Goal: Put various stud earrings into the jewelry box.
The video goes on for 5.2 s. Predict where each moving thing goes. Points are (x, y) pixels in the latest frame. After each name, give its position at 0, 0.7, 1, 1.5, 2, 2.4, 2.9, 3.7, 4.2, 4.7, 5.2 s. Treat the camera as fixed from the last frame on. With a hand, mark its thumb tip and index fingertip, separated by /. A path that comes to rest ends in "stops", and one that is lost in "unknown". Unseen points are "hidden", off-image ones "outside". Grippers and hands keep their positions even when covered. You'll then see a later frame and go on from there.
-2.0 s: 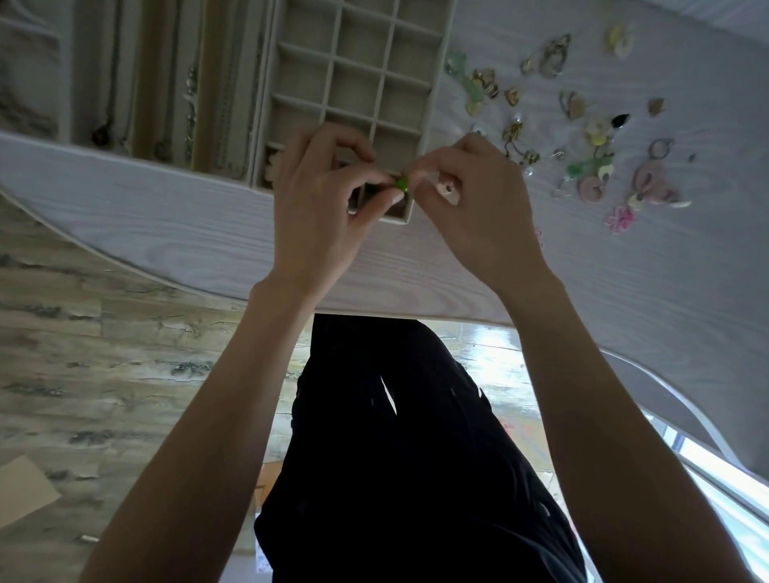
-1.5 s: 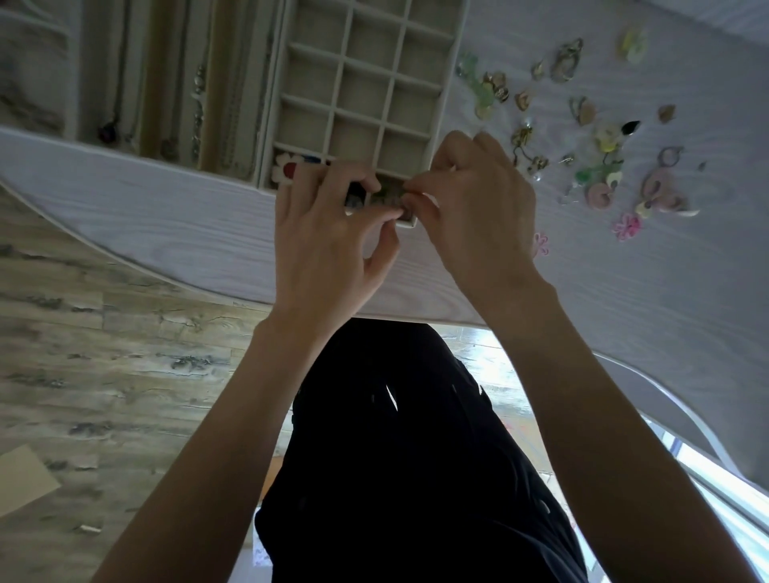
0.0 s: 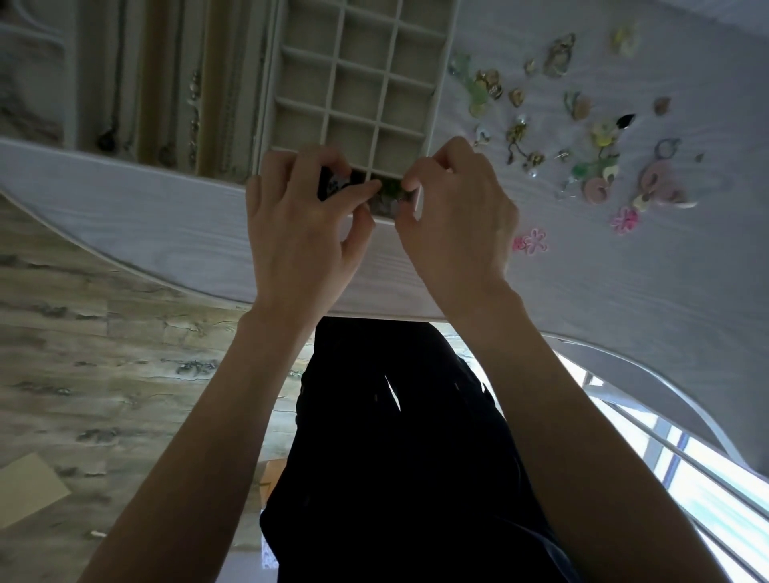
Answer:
green stud earring: (390, 190) (385, 192) (388, 189) (396, 188) (413, 187) (410, 189) (402, 189) (403, 188) (399, 189) (412, 184) (423, 189)
left hand: (357, 192)/(369, 184) (357, 192)/(369, 186) (353, 191)/(368, 185) (359, 193)/(373, 187) (362, 193)/(376, 183) (360, 195)/(377, 185) (362, 194)/(377, 184) (360, 196)/(377, 184) (360, 191)/(380, 184) (362, 191)/(381, 181) (371, 195)/(387, 184)
right hand: (411, 190)/(413, 183) (399, 190)/(395, 187) (395, 202)/(412, 195) (410, 196)/(403, 184) (413, 190)/(414, 178) (415, 185)/(411, 180) (443, 178)/(432, 164) (415, 189)/(426, 181) (426, 188)/(419, 190) (441, 190)/(423, 171) (431, 200)/(427, 147)

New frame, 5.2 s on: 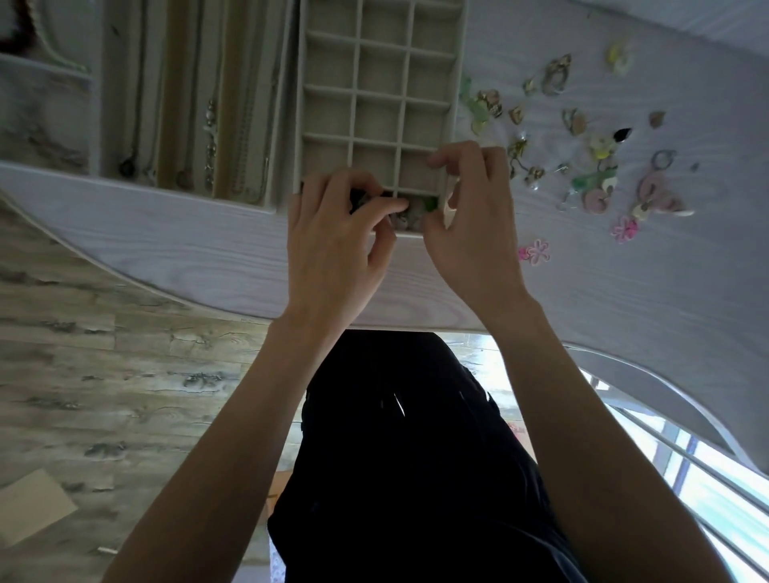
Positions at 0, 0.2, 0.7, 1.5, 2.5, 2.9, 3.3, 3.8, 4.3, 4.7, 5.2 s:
pink ring earring with cream heart: (597, 198) (597, 198) (597, 198) (631, 184) (429, 167) (418, 172) (420, 171) (422, 172) (422, 172) (417, 174) (411, 176)
left hand: (380, 212)/(395, 201) (392, 206)/(401, 193) (565, 240)/(576, 210) (638, 175)/(616, 178) (418, 157)/(416, 154) (390, 161)/(400, 162) (419, 186)/(408, 183) (405, 175)/(402, 167) (393, 182)/(399, 167) (389, 180)/(391, 180) (380, 177)/(379, 161)
right hand: (437, 216)/(432, 165) (481, 207)/(476, 174) (611, 254)/(622, 224) (631, 186)/(630, 181) (431, 175)/(438, 152) (474, 166)/(465, 157) (448, 162)/(448, 159) (445, 177)/(446, 168) (442, 176)/(439, 170) (442, 177)/(444, 173) (427, 178)/(433, 184)

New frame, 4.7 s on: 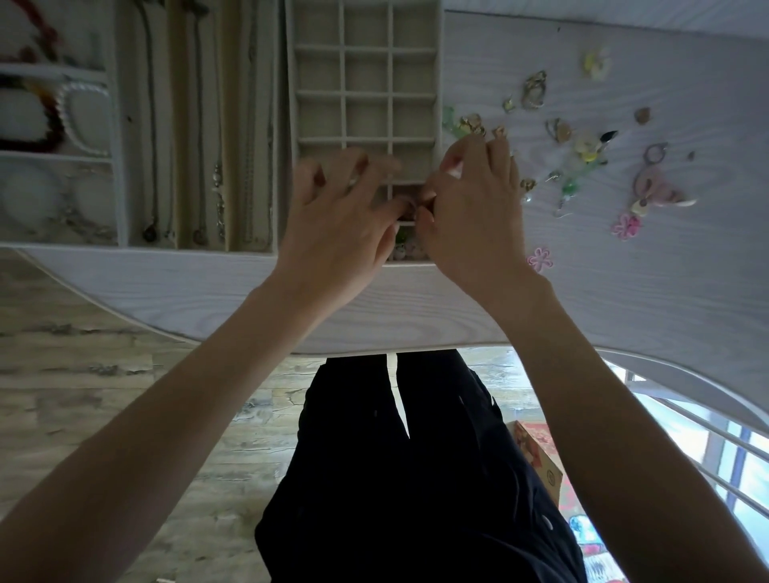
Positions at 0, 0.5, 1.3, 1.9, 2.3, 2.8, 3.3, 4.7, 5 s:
pink ring earring with cream heart: (645, 185) (645, 185) (645, 185) (645, 185) (645, 185) (646, 180) (502, 226) (411, 197) (410, 201)
left hand: (384, 213)/(387, 211) (375, 211)/(373, 196) (370, 223)/(384, 201) (432, 211)/(451, 189) (645, 200)/(654, 155) (635, 184)/(648, 168) (512, 226)/(524, 209) (409, 191)/(385, 191) (406, 186)/(381, 178)
right hand: (435, 202)/(437, 197) (421, 205)/(428, 209) (424, 214)/(428, 196) (506, 209)/(490, 198) (632, 207)/(651, 181) (672, 174)/(655, 173) (515, 221)/(504, 215) (424, 198)/(423, 184) (431, 190)/(429, 182)

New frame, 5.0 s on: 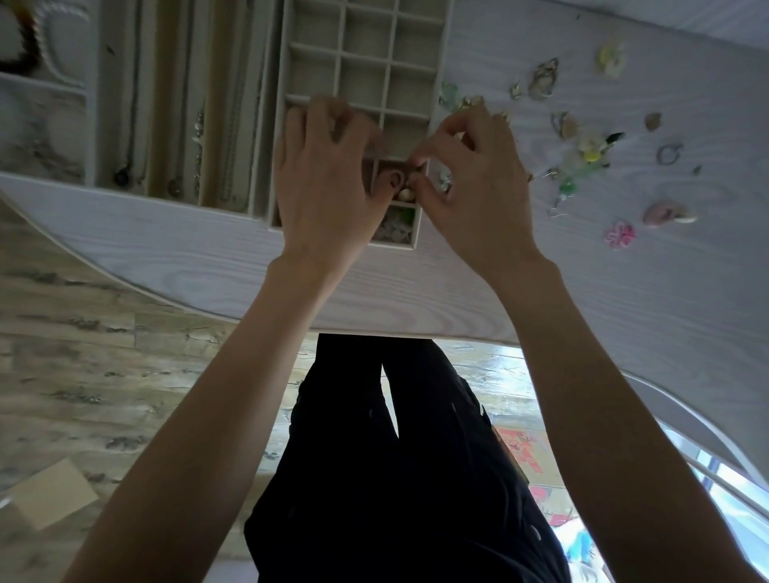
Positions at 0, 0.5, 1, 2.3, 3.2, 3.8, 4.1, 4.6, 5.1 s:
left hand: (396, 161)/(372, 149) (389, 168)/(370, 143) (382, 161)/(371, 138) (392, 166)/(386, 162) (386, 172)/(377, 166) (382, 167)/(374, 160) (377, 162)/(378, 159) (428, 177)/(426, 166) (603, 161)/(617, 131)
right hand: (421, 168)/(422, 161) (423, 173)/(426, 172) (429, 176)/(419, 167) (423, 171)/(423, 163) (411, 168)/(424, 163) (442, 175)/(427, 165) (437, 172)/(416, 167) (510, 197)/(493, 179) (677, 214)/(672, 175)

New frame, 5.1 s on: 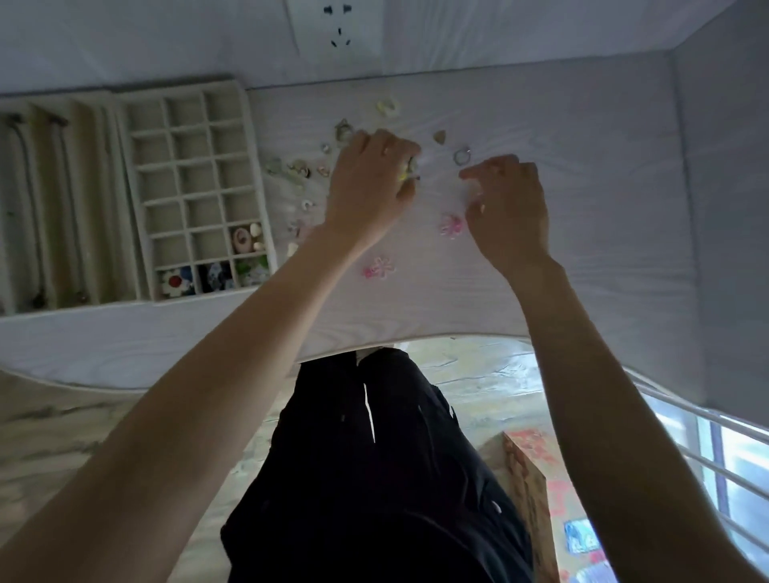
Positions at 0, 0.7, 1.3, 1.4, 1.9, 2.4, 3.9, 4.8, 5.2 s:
pink ring earring with cream heart: (473, 190) (423, 199) (203, 243) (206, 242) (204, 242) (215, 240) (210, 246) (212, 246) (203, 248)
left hand: (402, 178)/(406, 153) (429, 203)/(425, 194) (185, 236)/(200, 231) (188, 234)/(197, 221) (185, 255)/(198, 244) (188, 253)/(197, 252) (180, 252)/(193, 249) (182, 256)/(200, 248) (300, 199)/(312, 181)
right hand: (478, 199)/(464, 171) (430, 199)/(427, 190) (215, 244)/(212, 239) (220, 244)/(215, 230) (216, 236)/(220, 235) (240, 237)/(236, 232) (222, 239)/(230, 243) (237, 234)/(235, 234) (365, 205)/(359, 189)

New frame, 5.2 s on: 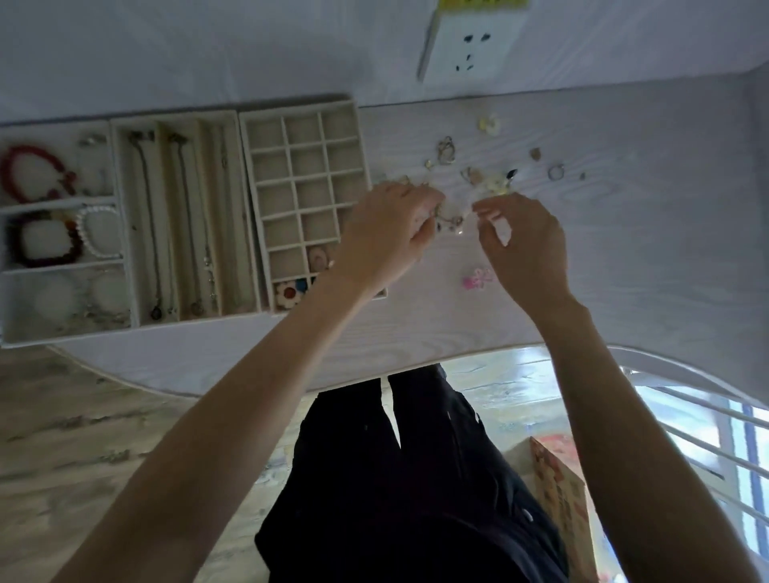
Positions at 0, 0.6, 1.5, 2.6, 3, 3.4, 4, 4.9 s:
pink ring earring with cream heart: hidden (404, 255) (336, 262) (314, 255) (315, 252) (317, 251) (319, 248) (327, 246)
left hand: (427, 214)/(435, 198) (404, 256)/(398, 232) (338, 258)/(333, 250) (308, 267)/(302, 251) (306, 248)/(303, 244) (301, 245)/(299, 252) (307, 243)/(301, 250) (310, 263)/(316, 258)
right hand: (484, 220)/(475, 204) (421, 255)/(426, 252) (344, 257)/(341, 255) (309, 244)/(324, 241) (317, 254)/(323, 243) (336, 240)/(337, 239) (315, 255)/(334, 238) (335, 242)/(332, 240)

